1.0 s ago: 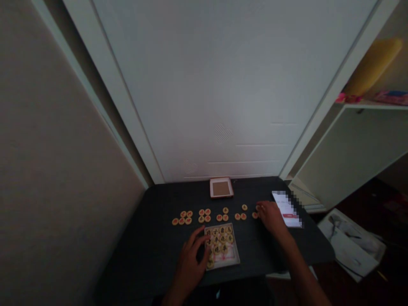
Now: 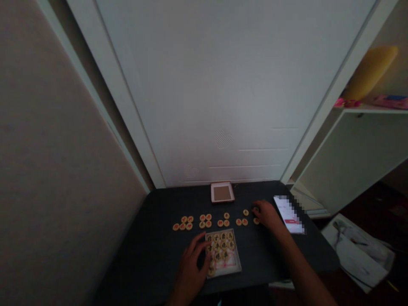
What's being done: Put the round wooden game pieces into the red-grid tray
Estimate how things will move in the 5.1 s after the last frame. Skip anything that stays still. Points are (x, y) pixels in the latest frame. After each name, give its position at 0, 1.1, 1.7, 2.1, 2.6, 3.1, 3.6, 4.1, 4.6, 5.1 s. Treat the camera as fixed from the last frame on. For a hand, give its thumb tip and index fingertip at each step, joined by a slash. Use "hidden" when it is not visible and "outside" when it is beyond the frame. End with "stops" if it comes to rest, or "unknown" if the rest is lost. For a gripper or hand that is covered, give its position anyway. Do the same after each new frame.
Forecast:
round wooden game piece: (254, 210) (236, 246) (234, 248) (233, 247) (234, 246) (235, 248) (234, 248) (236, 242) (239, 240) (241, 238)
left hand: (207, 252)/(211, 244) (228, 253)/(231, 249) (231, 252)/(233, 245) (229, 252)/(233, 249) (233, 253)/(236, 244) (235, 254)/(240, 243) (233, 251)/(237, 244) (222, 246)/(224, 242) (207, 251)/(208, 246) (207, 251)/(209, 245)
right hand: (255, 209)/(252, 205) (235, 252)/(234, 243) (236, 252)/(231, 245) (236, 253)/(232, 244) (237, 249)/(234, 246) (236, 249)/(233, 246) (237, 250)/(234, 247) (238, 249)/(235, 242) (244, 244)/(241, 245) (240, 246)/(241, 234)

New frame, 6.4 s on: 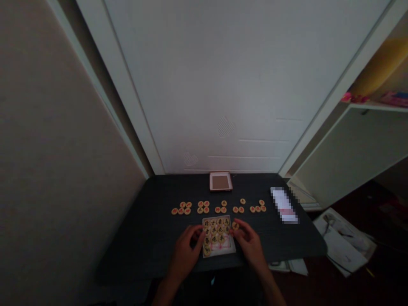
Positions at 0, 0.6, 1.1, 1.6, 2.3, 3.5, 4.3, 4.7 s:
round wooden game piece: (235, 226) (226, 235) (217, 243) (213, 240) (200, 236) (233, 242) (214, 251) (213, 252)
left hand: (205, 234)/(206, 230) (219, 248)/(222, 247) (216, 246)/(221, 237) (214, 243)/(216, 235) (203, 237)/(201, 235) (214, 250)/(216, 238) (207, 257)/(209, 241) (207, 258)/(209, 241)
right hand: (236, 232)/(233, 222) (220, 257)/(213, 246) (220, 254)/(215, 243) (228, 246)/(223, 240) (243, 244)/(239, 241) (235, 246)/(231, 241) (217, 250)/(212, 249) (218, 248)/(214, 250)

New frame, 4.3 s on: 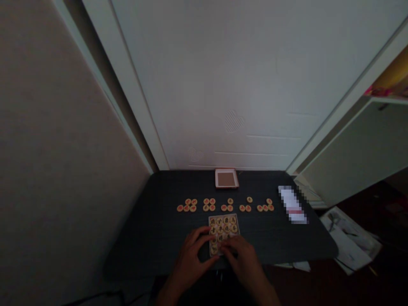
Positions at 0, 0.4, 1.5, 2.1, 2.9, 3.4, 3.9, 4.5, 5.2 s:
round wooden game piece: (206, 208) (206, 208) (206, 208) (207, 207) (203, 223) (226, 225) (231, 223) (237, 218) (239, 219)
left hand: (213, 255)/(216, 239) (213, 256)/(216, 240) (211, 250)/(214, 235) (198, 221)/(208, 209) (203, 227)/(204, 217) (228, 229)/(229, 221) (228, 231)/(234, 222) (214, 224)/(217, 223) (214, 224)/(217, 222)
right hand: (224, 249)/(219, 248) (225, 247)/(220, 249) (254, 229)/(251, 228) (254, 229)/(251, 228) (254, 229)/(251, 228) (237, 227)/(233, 223) (233, 227)/(231, 226) (240, 221)/(237, 217) (240, 221)/(237, 215)

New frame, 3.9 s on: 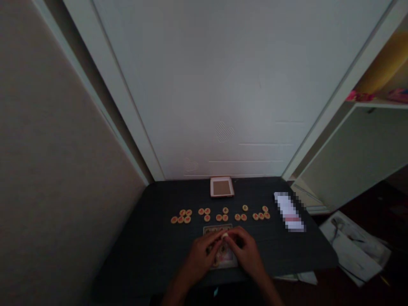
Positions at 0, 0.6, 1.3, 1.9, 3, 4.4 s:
round wooden game piece: (225, 235) (232, 229) (234, 229) (232, 231) (225, 235) (230, 241)
left hand: (221, 243)/(228, 233) (209, 236)/(211, 234) (208, 235)/(211, 234) (208, 235)/(211, 234) (221, 239)/(223, 233) (229, 246)/(233, 241)
right hand: (227, 238)/(226, 237) (234, 231)/(232, 227) (235, 231)/(233, 225) (233, 233)/(231, 228) (234, 235)/(231, 233) (240, 230)/(237, 228)

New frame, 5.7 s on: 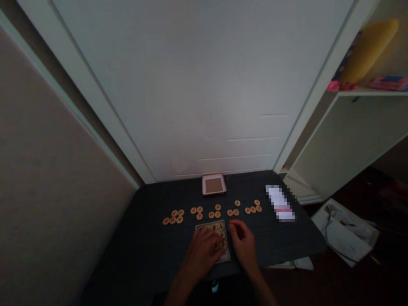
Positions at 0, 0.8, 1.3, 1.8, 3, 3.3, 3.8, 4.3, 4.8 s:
round wooden game piece: (237, 203) (237, 203) (237, 203) (237, 203) (226, 230) (220, 232) stops
left hand: (223, 252)/(225, 245) (211, 243)/(214, 239) (199, 250)/(202, 242) (198, 249)/(202, 243) (199, 246)/(202, 242) (212, 241)/(213, 234) (214, 236)/(216, 234) (215, 237)/(216, 231) (217, 241)/(219, 230)
right hand: (231, 226)/(229, 224) (230, 227)/(227, 225) (225, 259)/(220, 256) (235, 226)/(232, 224) (225, 238)/(222, 229) (220, 241)/(218, 230) (216, 242)/(214, 233) (219, 236)/(215, 230) (220, 234)/(217, 229)

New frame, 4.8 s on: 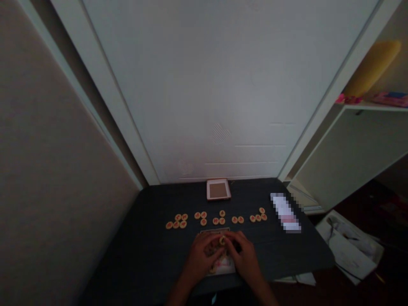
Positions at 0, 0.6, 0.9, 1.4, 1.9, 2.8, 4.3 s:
round wooden game piece: (222, 241) (222, 238) (221, 239) (221, 238) (220, 238) (222, 238) (230, 234)
left hand: (223, 248)/(225, 236) (221, 244)/(224, 234) (221, 244)/(222, 239) (219, 244)/(221, 241) (218, 244)/(221, 236) (221, 245)/(223, 237) (217, 240)/(219, 238)
right hand: (226, 241)/(223, 236) (225, 243)/(222, 235) (225, 244)/(222, 238) (228, 243)/(223, 238) (224, 247)/(221, 237) (225, 245)/(221, 235) (229, 239)/(228, 229)

